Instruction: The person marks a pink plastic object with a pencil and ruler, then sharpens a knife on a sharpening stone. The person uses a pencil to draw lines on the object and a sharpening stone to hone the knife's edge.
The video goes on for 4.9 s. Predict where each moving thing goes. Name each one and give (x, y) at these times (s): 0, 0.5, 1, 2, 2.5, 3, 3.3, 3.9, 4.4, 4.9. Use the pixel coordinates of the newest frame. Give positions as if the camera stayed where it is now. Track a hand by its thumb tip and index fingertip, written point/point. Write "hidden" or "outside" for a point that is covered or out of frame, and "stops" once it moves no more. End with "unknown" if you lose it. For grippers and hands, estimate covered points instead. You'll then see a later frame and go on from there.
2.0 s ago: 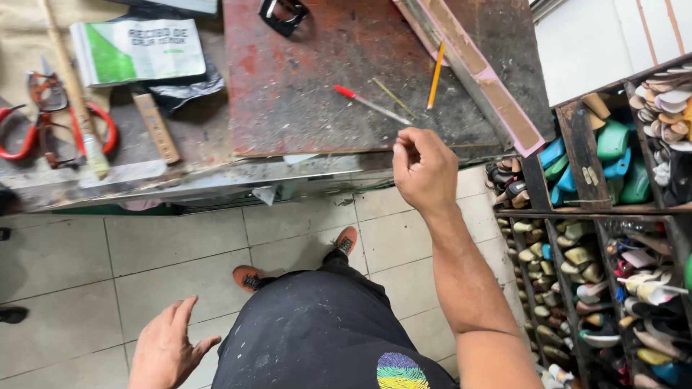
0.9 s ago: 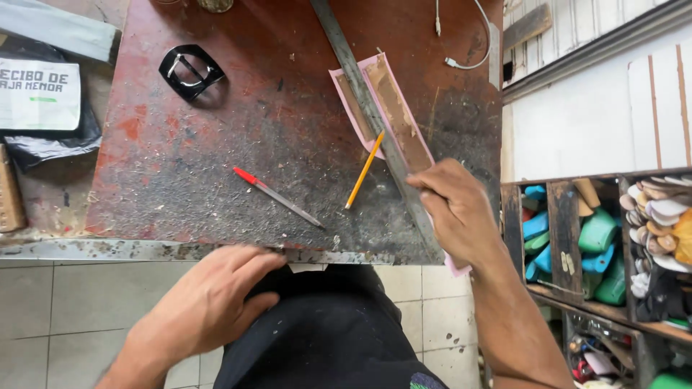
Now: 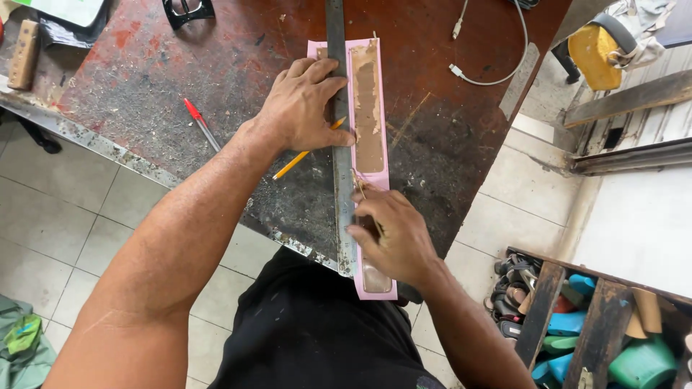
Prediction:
yellow pencil: (306, 152) (313, 118) (249, 83) (65, 137) (260, 156) (369, 174) (366, 178) (365, 176) (369, 170) (384, 168)
long metal ruler: (341, 124) (339, 120) (337, 122) (323, 107) (323, 107) (341, 126) stops
pink plastic piece with brown pads: (371, 164) (369, 161) (367, 165) (352, 145) (352, 145) (371, 159) (372, 158) (372, 156) (370, 157) (369, 168)
thin wooden stick: (362, 192) (366, 210) (366, 209) (158, 90) (150, 88) stops
left hand: (351, 145)/(346, 83) (319, 122)/(317, 112) (243, 91)/(249, 86) (41, 108)/(17, 92) (227, 134)/(213, 100) (347, 149)/(346, 69) (339, 154)/(345, 65) stops
right hand: (349, 229)/(359, 217) (340, 235)/(354, 215) (344, 231)/(348, 209) (164, 116)/(90, 71) (250, 185)/(248, 170) (358, 203)/(359, 184) (354, 212)/(359, 188) (356, 211)/(361, 187) (353, 211)/(359, 182) (381, 178)/(372, 162)

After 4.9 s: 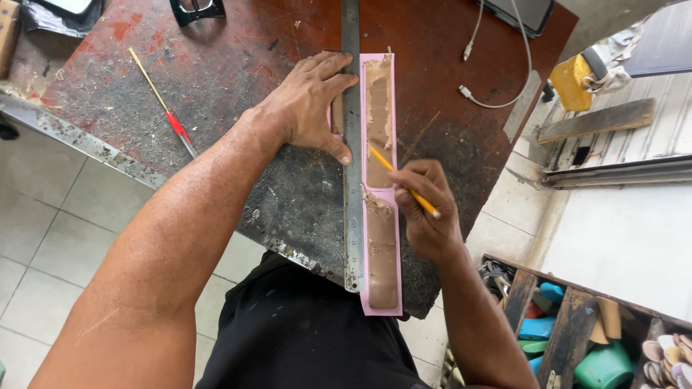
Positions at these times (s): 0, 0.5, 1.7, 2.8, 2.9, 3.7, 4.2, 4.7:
yellow pencil: (404, 183) (404, 62) (403, 55) (407, 137) (408, 138) (395, 52) (401, 149) (356, 241)
left hand: (348, 167)/(356, 74) (345, 168)/(356, 78) (350, 144)/(356, 80) (355, 141)/(356, 80) (353, 142)/(356, 80) (355, 139)/(355, 79) (357, 141)/(357, 79) (324, 78)/(300, 43)
right hand: (400, 192)/(390, 175) (392, 61)/(395, 55) (383, 56)/(382, 56) (384, 135)/(389, 134) (384, 136)/(390, 134) (377, 49)/(379, 51) (382, 146)/(383, 145) (337, 255)/(360, 225)

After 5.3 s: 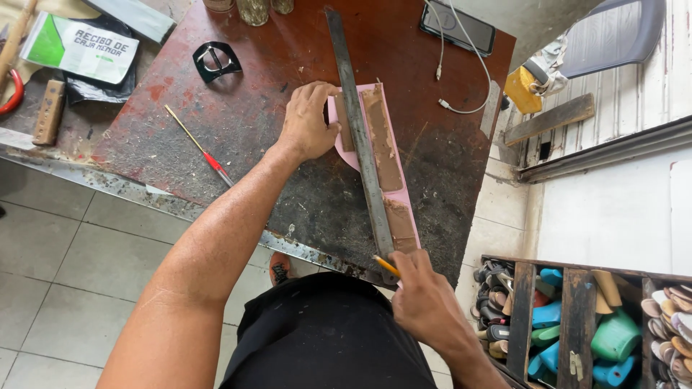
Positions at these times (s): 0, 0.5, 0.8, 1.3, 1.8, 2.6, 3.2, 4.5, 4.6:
yellow pencil: (393, 270) (445, 244) (400, 220) (433, 204) (469, 161) (444, 124) (457, 139) (400, 176) (401, 175)
long metal ruler: (361, 143) (373, 130) (374, 131) (380, 123) (378, 90) (371, 71) (386, 86) (407, 112) (407, 112)
pink plastic piece with brown pads: (393, 184) (391, 174) (394, 171) (385, 180) (332, 164) (320, 205) (311, 152) stops
left hand: (334, 126)/(337, 93) (338, 140)/(336, 117) (340, 130)/(333, 95) (334, 101)/(337, 92) (244, 200)/(232, 179) (298, 331)/(282, 310) (379, 298)/(377, 264) (371, 230)/(359, 200) (372, 230)/(358, 200)
right hand: (397, 292)/(391, 254) (423, 254)/(430, 232) (384, 236)/(396, 211) (425, 227)/(423, 202) (459, 177)/(460, 169) (435, 140)/(444, 137) (441, 144)/(451, 140) (367, 182)/(372, 182) (367, 182)/(373, 182)

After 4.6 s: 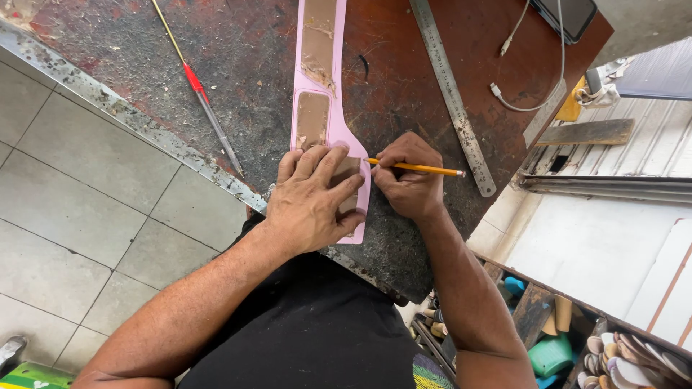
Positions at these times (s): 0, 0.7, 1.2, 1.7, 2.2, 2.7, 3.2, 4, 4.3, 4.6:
yellow pencil: (416, 168) (432, 186) (410, 251) (409, 252) (410, 252) (441, 230) (488, 178) (385, 366) (392, 372) (401, 366)
long metal ruler: (446, 81) (446, 81) (446, 81) (446, 81) (446, 81) (446, 81) (446, 84) (356, 187) (357, 199) (358, 193)
left hand: (363, 217)/(358, 180) (361, 222)/(360, 181) (365, 222)/(358, 182) (365, 220)/(358, 184) (363, 221)/(358, 183) (367, 219)/(361, 181) (364, 233)/(363, 174) (357, 218)/(363, 149) (368, 228)/(365, 137) (364, 221)/(363, 138)
right hand: (375, 162)/(381, 165) (386, 186)/(402, 190) (365, 243)/(373, 249) (364, 241)/(371, 249) (364, 240)/(372, 249) (397, 233)/(407, 234) (472, 194)/(484, 179) (352, 359)/(366, 321) (362, 357)/(372, 327) (371, 353)/(378, 326)

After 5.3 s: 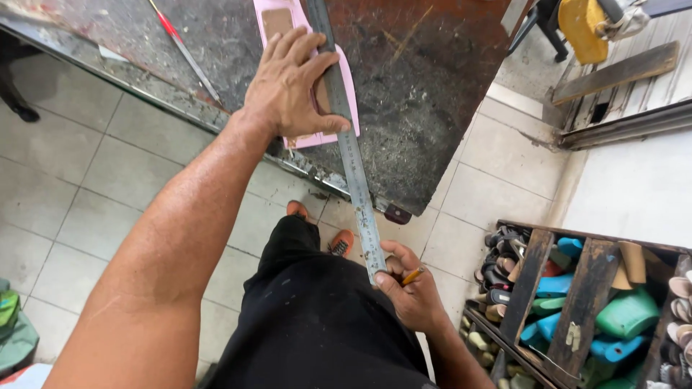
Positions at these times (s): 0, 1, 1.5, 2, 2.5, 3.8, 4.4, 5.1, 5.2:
yellow pencil: (410, 278) (359, 244) (361, 245) (364, 243) (364, 243) (402, 114) stops
long metal ruler: (343, 117) (337, 90) (341, 93) (341, 93) (341, 91) (341, 110) stops
right hand: (379, 276)/(381, 243) (354, 242)/(364, 198) (349, 240)/(364, 199) (357, 243)/(366, 198) (356, 242)/(366, 198) (367, 128)/(366, 126) (371, 129)/(364, 131) stops

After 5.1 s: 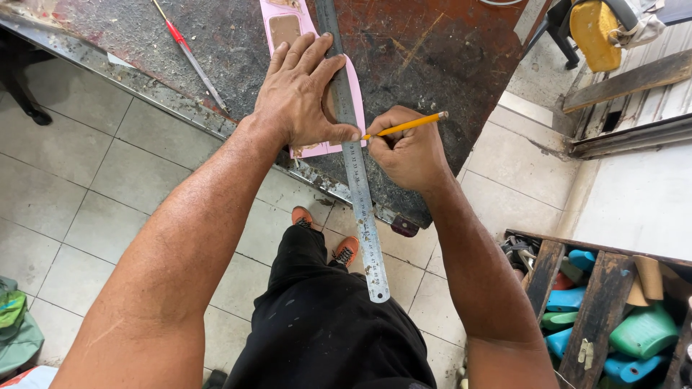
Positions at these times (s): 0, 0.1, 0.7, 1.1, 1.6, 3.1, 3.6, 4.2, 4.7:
yellow pencil: (405, 125) (405, 125) (404, 129) (398, 117) (393, 41) (386, 46) (391, 51) (389, 55) (387, 59)
right hand: (376, 140)/(369, 141) (377, 140)/(369, 142) (377, 141)/(368, 144) (371, 138)/(366, 139) (359, 53)/(361, 50) (353, 61)/(354, 60) (358, 56)/(358, 53) (360, 61)/(358, 57) (356, 65)/(356, 63)

